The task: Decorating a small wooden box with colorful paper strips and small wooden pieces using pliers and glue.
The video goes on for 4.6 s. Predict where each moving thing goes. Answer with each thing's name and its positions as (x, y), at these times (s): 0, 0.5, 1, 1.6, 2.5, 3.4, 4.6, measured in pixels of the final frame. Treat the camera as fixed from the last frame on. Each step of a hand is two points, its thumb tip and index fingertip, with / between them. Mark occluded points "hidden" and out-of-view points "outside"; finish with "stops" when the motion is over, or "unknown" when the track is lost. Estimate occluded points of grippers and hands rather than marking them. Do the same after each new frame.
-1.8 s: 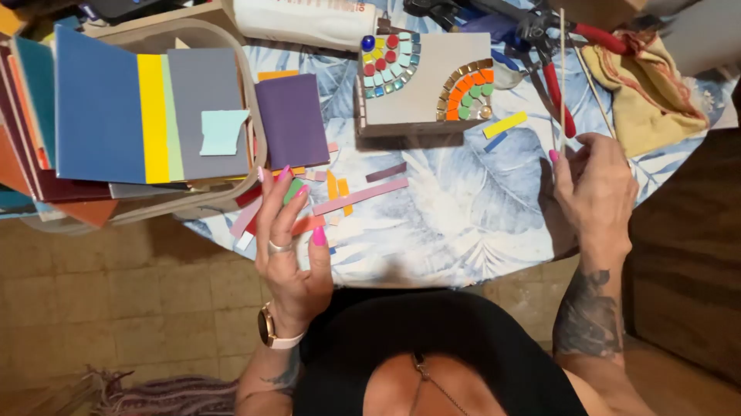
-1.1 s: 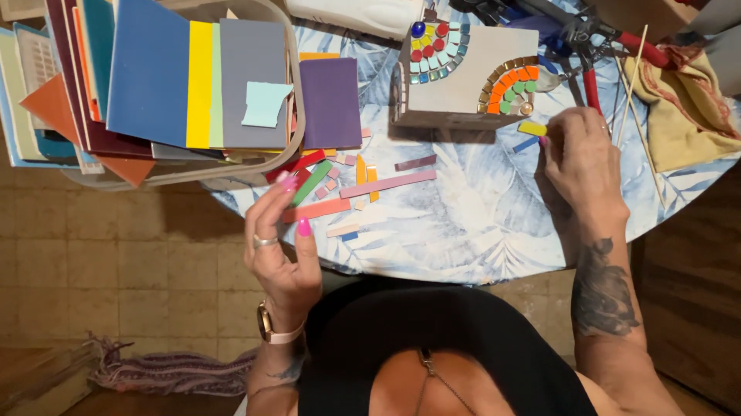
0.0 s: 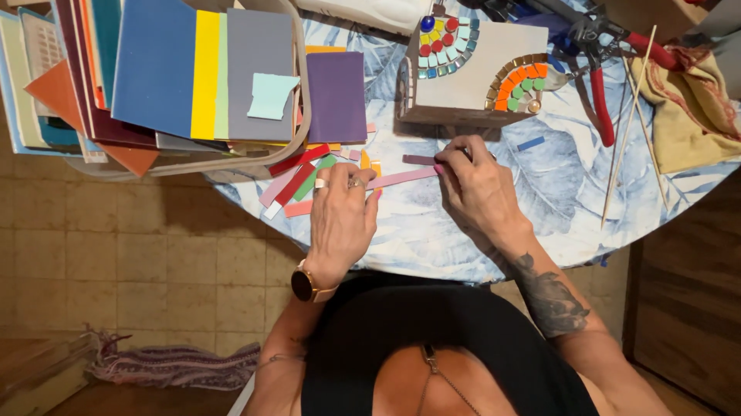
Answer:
red-handled tile nippers: (602, 53) (602, 53) (602, 53) (602, 53) outside (721, 138) (594, 184)
long pink strip with tan back: (396, 178) (402, 186) (411, 115) (422, 115) (490, 198) (447, 225) (412, 259)
short yellow strip: (462, 167) (462, 167) (461, 165) (470, 172) (470, 172) (423, 155) (393, 143)
short purple strip with tan back: (420, 159) (417, 180) (423, 187) stops
left hand: (375, 194)/(371, 178) (381, 195)/(381, 193) (386, 125)/(387, 120) (379, 138)/(385, 135) (476, 205)/(462, 204) (436, 210)/(430, 203) (407, 256)/(436, 246)
right hand: (440, 168)/(440, 158) (440, 188)/(442, 175) (474, 173)/(487, 148) (610, 94)/(617, 89) outside/(733, 134) outside/(706, 194) (564, 203)/(563, 180)

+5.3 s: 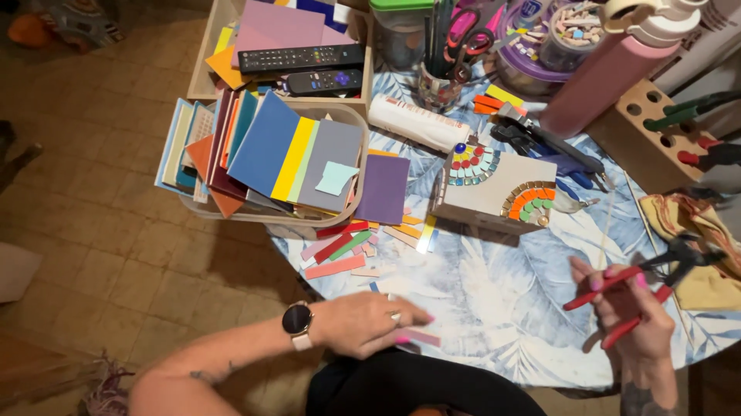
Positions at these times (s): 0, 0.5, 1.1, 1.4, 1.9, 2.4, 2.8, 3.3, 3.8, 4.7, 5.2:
red-handled tile nippers: (654, 277) (684, 294) (647, 302) (644, 297) (676, 294) (686, 268) (682, 250) (694, 242) (702, 234) (617, 282) (571, 287)
long pink strip with tan back: (413, 335) (402, 277) (407, 198) (437, 210) (632, 251) (654, 230) (640, 214) (653, 205) (657, 198) (561, 261) (523, 271)
left hand: (406, 335)/(409, 330) (404, 281)/(430, 271) (411, 213)/(425, 185) (434, 217)/(448, 213) (648, 261)/(626, 254) (669, 239)/(633, 235) (653, 218)/(631, 218) (667, 210)/(641, 210) (667, 201)/(649, 201) (567, 263)/(556, 264) (531, 272)/(509, 275)
right hand: (634, 275)/(605, 277) (667, 281)/(646, 282) (614, 309)/(600, 298) (600, 311)/(597, 291) (701, 327)/(694, 298) (697, 302)/(706, 260) (703, 277)/(701, 251) (729, 279)/(715, 260) (727, 263)/(729, 261) (648, 309)/(634, 273) (615, 321)/(592, 269)

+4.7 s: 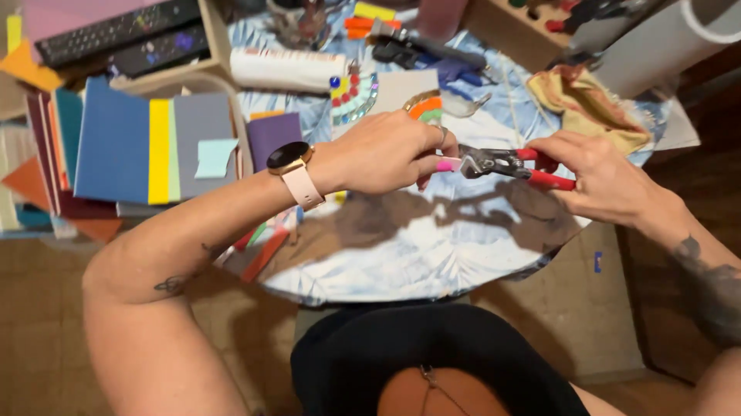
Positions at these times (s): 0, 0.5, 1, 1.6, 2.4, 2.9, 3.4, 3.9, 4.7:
red-handled tile nippers: (515, 165) (482, 185) (482, 182) (492, 194) (489, 196) stops
long pink strip with tan back: (450, 164) (419, 186) (425, 178) (440, 190) (439, 196) stops
left hand: (453, 164)/(449, 168) (425, 185)/(410, 195) (430, 178)/(418, 183) (442, 190)/(436, 197) (440, 194)/(431, 204) (440, 194)/(427, 203) (440, 192)/(432, 198) (432, 192)/(427, 200) (437, 194)/(425, 203)
right hand: (545, 181)/(527, 152) (524, 202)/(494, 161) (518, 199)/(494, 163) (527, 211)/(504, 185) (528, 210)/(498, 181) (527, 212)/(500, 187) (522, 206)/(502, 188) (521, 203)/(506, 190) (520, 210)/(493, 179)

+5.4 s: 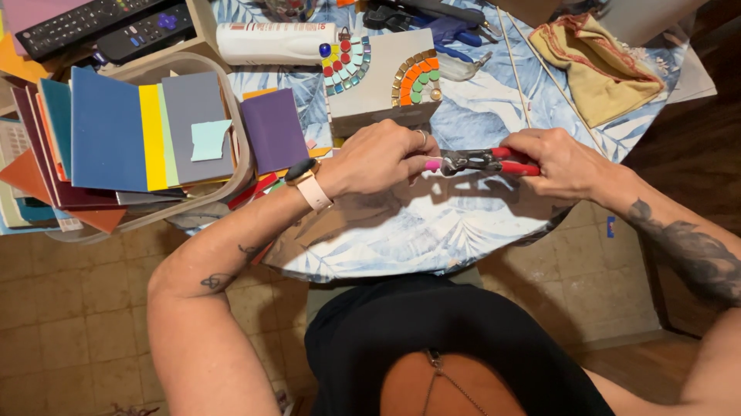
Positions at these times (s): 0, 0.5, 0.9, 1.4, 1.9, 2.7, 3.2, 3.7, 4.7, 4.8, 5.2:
red-handled tile nippers: (489, 161) (487, 158) (487, 158) (488, 161) (489, 160) (501, 151) (470, 214) (436, 214) (528, 132) stops
long pink strip with tan back: (434, 162) (432, 159) (434, 159) (435, 162) (434, 162) (421, 155) (432, 206) (398, 186) (338, 141) stops
left hand: (437, 159)/(428, 168) (433, 157)/(420, 168) (437, 157)/(426, 163) (439, 161)/(431, 166) (437, 160)/(429, 166) (424, 158)/(422, 169) (441, 186)/(437, 178) (401, 191)/(404, 210) (336, 127)/(356, 135) stops
right hand: (526, 169)/(506, 159) (516, 171)/(495, 139) (520, 169)/(499, 146) (526, 171)/(501, 149) (521, 165)/(509, 159) (512, 176)/(500, 153) (453, 248)/(428, 241) (421, 248)/(415, 258) (486, 150)/(477, 144) stops

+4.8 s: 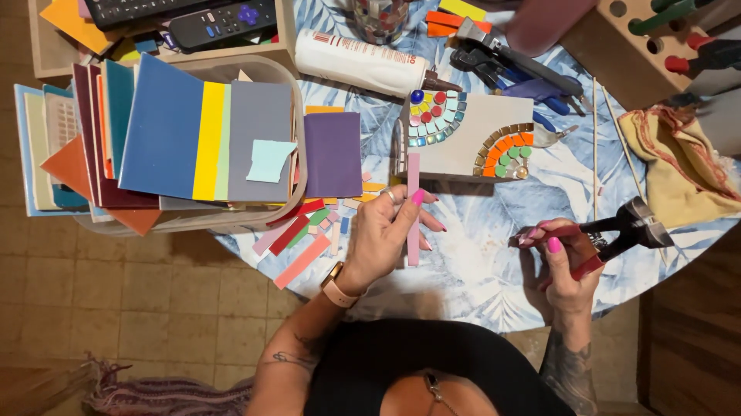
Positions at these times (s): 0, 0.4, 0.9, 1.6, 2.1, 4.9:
red-handled tile nippers: (608, 237) (607, 232) (601, 231) (528, 242) (505, 234) (509, 240)
wooden box with mosaic: (467, 136) (467, 136) (467, 136) (467, 136) (467, 136) outside
long pink strip with tan back: (413, 209) (413, 209) (414, 211) (428, 228) (438, 244) (445, 234)
left hand: (417, 197)/(432, 205) (417, 195)/(434, 202) (419, 198)/(434, 204) (432, 233)/(437, 249) (439, 261)/(428, 242) (638, 215)/(626, 193)
right hand: (554, 241)/(545, 229) (549, 239)/(544, 226) (544, 240)/(540, 226) (521, 253)/(544, 226) (499, 263)/(531, 203) outside

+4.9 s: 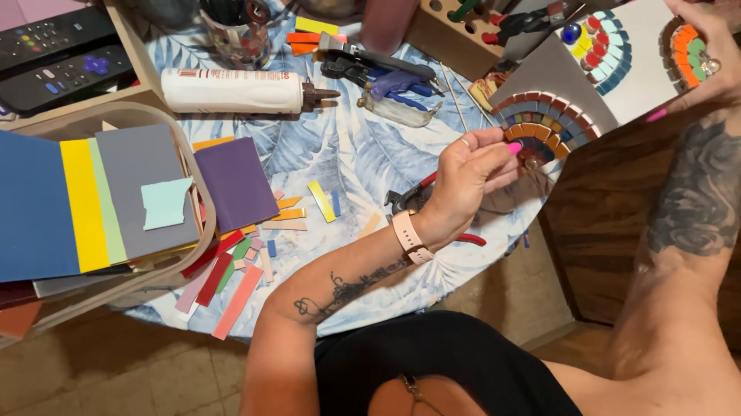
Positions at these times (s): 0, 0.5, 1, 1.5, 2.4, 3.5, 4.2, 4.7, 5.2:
wooden box with mosaic: (602, 79) (609, 89) (608, 92) (608, 93) (606, 95) (519, 115) (386, 129) (371, 132) (370, 134)
left hand: (512, 149)/(499, 138) (517, 142)/(506, 143) (514, 144)/(504, 145) (514, 148)/(504, 147) (515, 142)/(510, 150) (434, 133)/(418, 150) (338, 181)/(309, 132) (329, 186)/(295, 136) (331, 190)/(297, 136)
right hand: (664, 111)/(647, 2) (664, 120)/(647, 14) (664, 122)/(647, 16) (663, 126)/(648, 17) (665, 129)/(646, 20) (553, 166)/(560, 62) (415, 166)/(423, 82) (398, 168)/(396, 89) (398, 172)/(395, 89)

